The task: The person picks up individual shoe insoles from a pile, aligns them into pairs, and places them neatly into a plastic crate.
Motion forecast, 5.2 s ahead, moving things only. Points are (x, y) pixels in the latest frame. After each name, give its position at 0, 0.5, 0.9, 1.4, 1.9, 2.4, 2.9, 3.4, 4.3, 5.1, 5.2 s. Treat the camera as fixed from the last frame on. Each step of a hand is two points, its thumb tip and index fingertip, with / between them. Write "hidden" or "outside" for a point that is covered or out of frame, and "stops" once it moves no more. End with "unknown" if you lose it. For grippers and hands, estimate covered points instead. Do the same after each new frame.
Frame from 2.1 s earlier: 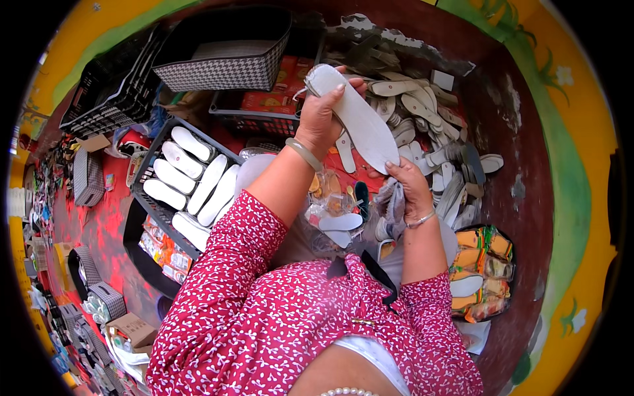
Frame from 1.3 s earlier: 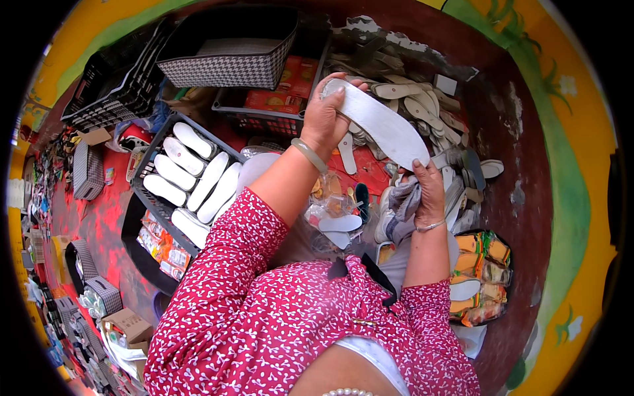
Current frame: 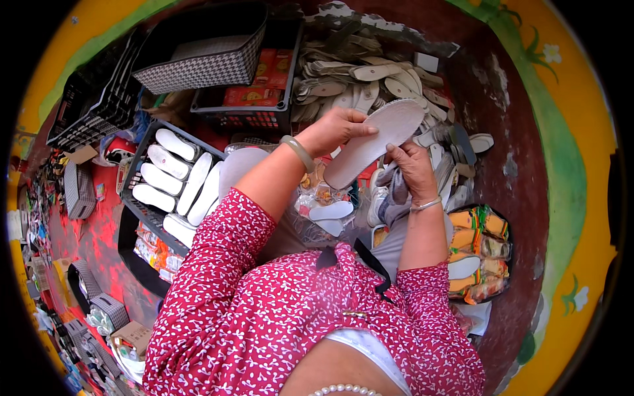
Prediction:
white insole pair with grey underside: (374, 142) (393, 137) (353, 92) (167, 188) (145, 170) (186, 170) (187, 169) (208, 174) stops
grey cloth rag: (398, 191) (407, 174) (405, 163) (416, 176) (412, 173) (410, 180) (407, 184) (399, 191) (393, 192) stops
left hand: (377, 129)/(377, 133) (382, 138)/(384, 134) (339, 103)/(341, 96) (160, 195)/(162, 192) (139, 179)/(140, 175) (182, 180)/(181, 178) (180, 176)/(179, 169) (197, 182)/(198, 174) (224, 185)/(208, 177) (217, 187)/(205, 177) (221, 180)/(208, 170)
right hand: (388, 147)/(387, 152) (413, 134)/(410, 139) (413, 122)/(398, 121) (428, 140)/(411, 138) (422, 139)/(408, 139) (417, 142)/(404, 143) (409, 145)/(398, 148) (397, 153)/(389, 157) (389, 154)/(382, 158) stops

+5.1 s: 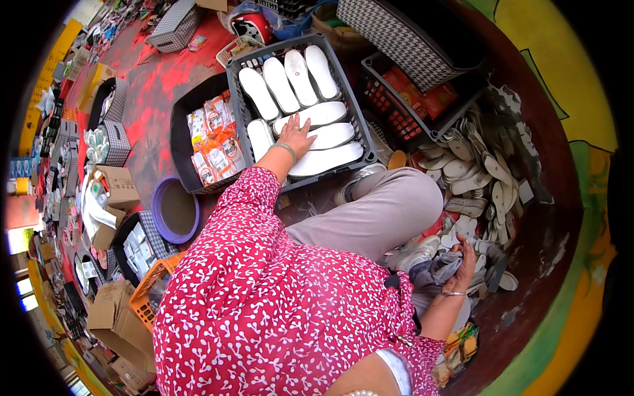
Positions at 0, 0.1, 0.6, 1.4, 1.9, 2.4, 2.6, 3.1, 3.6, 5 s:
white insole stack with beige underside: hidden hidden hidden hidden (434, 346) (434, 346) (436, 345) (508, 319) (469, 234) (446, 255)
grey cloth rag: (444, 267) (445, 265) (442, 266) (477, 321) (419, 381) (402, 340) (405, 339) (445, 338) (424, 285) (453, 271)
right hand: (468, 239)/(460, 236) (468, 237)/(459, 234) (464, 238)/(456, 235) (506, 329)/(509, 317) (441, 376)/(446, 372) (420, 339)/(418, 335) (423, 338)/(420, 334) (473, 321)/(471, 316) (436, 253)/(426, 246) (477, 251)/(481, 244)

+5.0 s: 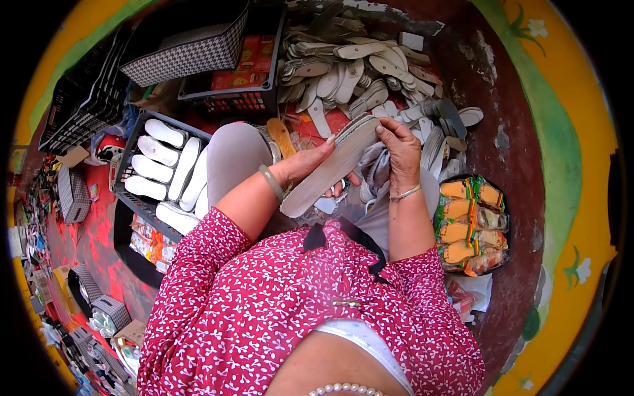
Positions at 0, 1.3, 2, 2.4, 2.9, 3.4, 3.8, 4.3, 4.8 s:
white insole stack with beige underside: (332, 166) (309, 134) (299, 133) (315, 116) (307, 130) (297, 135) (297, 142) (307, 124) (285, 133)
grey cloth rag: (376, 166) (377, 185) (369, 191) (373, 178) (373, 181) (374, 182) (374, 185) (372, 184) (357, 191)
left hand: (330, 133)/(357, 158) (252, 105)/(285, 105) (289, 111)/(306, 95) (275, 111)/(279, 100) (260, 133)/(259, 113) (237, 116)/(238, 111) (253, 124)/(258, 124) (213, 119)/(221, 117) (280, 129)/(291, 120)
right hand: (378, 129)/(378, 120) (370, 139)/(359, 143) (360, 154)/(352, 152) (372, 137)/(369, 127) (368, 143)/(368, 132) (366, 145)/(363, 134) (361, 149)/(358, 140) (365, 149)/(362, 140) (348, 151)/(340, 152)

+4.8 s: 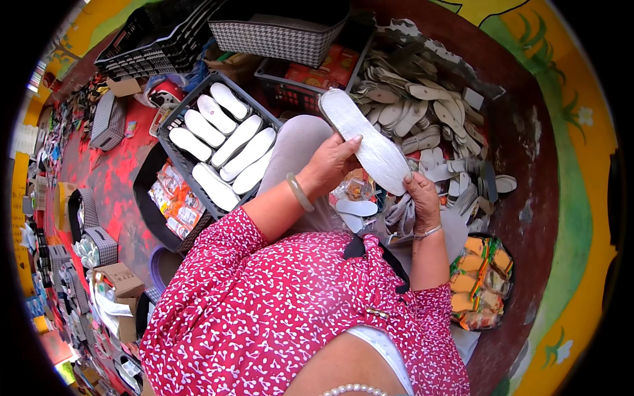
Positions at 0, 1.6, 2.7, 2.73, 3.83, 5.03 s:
white insole stack with beige underside: (367, 142) (363, 142) (382, 177) (378, 180) (194, 153) (239, 139)
grey cloth rag: (401, 214) (390, 217) (413, 211) (411, 213) (428, 208) (409, 214)
left hand: (358, 136)/(368, 133) (367, 120)/(371, 106) (340, 180)/(344, 170) (337, 184)/(342, 173) (189, 153)/(187, 153) (246, 149)/(247, 147)
right hand: (405, 177)/(396, 176) (386, 179)/(378, 176) (436, 172)/(431, 170) (435, 173)/(429, 171) (441, 170)/(430, 170) (422, 175)/(415, 177)

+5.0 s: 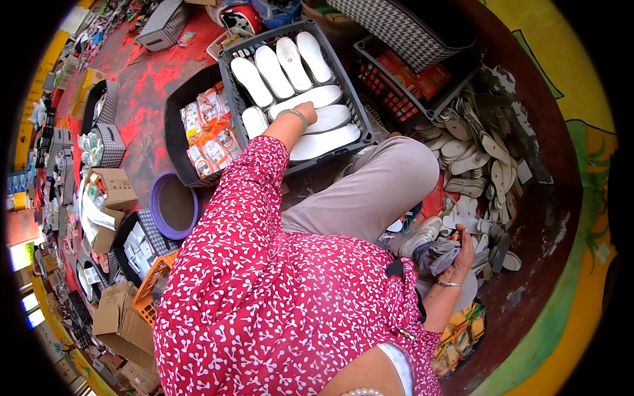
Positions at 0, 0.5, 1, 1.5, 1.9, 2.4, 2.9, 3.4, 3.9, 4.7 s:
grey cloth rag: (439, 255) (439, 255) (437, 256) (435, 253) (434, 253) (455, 259) (480, 313) hidden hidden (521, 309)
thick bundle of white insoles: hidden hidden hidden (471, 263) (471, 263) (471, 263) (471, 263) (471, 263) (473, 266) (549, 285)
left hand: (310, 114)/(309, 111) (293, 88)/(294, 85) (323, 137)/(323, 122) (323, 140)/(321, 122) (316, 136)/(317, 120) (348, 91)/(355, 87) (425, 182)/(436, 175) (410, 180)/(419, 178) (417, 182)/(424, 180) (430, 181)/(434, 178)
right hand: (467, 229)/(459, 227) (466, 230)/(459, 228) (463, 229)/(457, 227) (459, 230)/(452, 227) (458, 228)/(449, 225) (488, 244)/(478, 235) (497, 309)/(504, 304) (454, 253)/(461, 277) (456, 263)/(458, 272) (548, 304)/(550, 290)

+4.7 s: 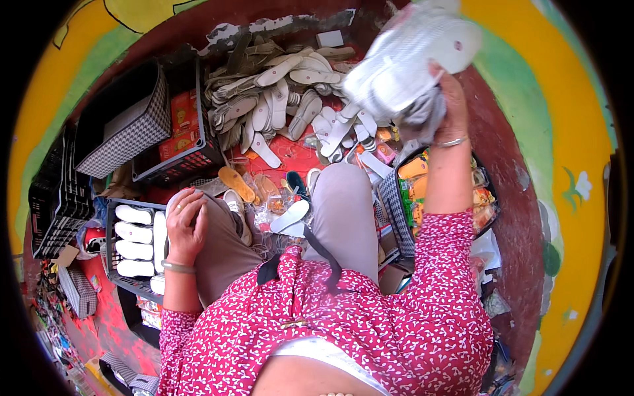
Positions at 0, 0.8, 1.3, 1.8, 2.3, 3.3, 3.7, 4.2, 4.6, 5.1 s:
grey cloth rag: (422, 115) (292, 184) (282, 192) (295, 216) (291, 195) (287, 198) (289, 199) (292, 199) (294, 200) (298, 196)
thick bundle of white insoles: (408, 61) (229, 144) (222, 142) (191, 138) (244, 151) (264, 147) (263, 146) (268, 147) (269, 149) (276, 142)
plain white insole: hidden hidden hidden hidden hidden hidden (239, 132) (256, 128) (247, 137) (214, 131)
clear plastic band: hidden (242, 181) (243, 172) (273, 216) hidden hidden hidden hidden hidden hidden
left hand: (199, 208)/(201, 201) (220, 135)/(232, 132) (210, 131)/(220, 128) (165, 140)/(177, 127) (239, 142)/(246, 140) (247, 155)/(251, 137) (243, 167)/(230, 140) (262, 157)/(265, 141) (243, 154)/(249, 145) (215, 147)/(222, 130)
right hand: (432, 69)/(417, 61) (263, 151)/(259, 152) (260, 172)/(258, 168) (279, 210)/(277, 209) (259, 166)/(261, 147) (261, 161)/(258, 151) (265, 158)/(260, 149) unknown

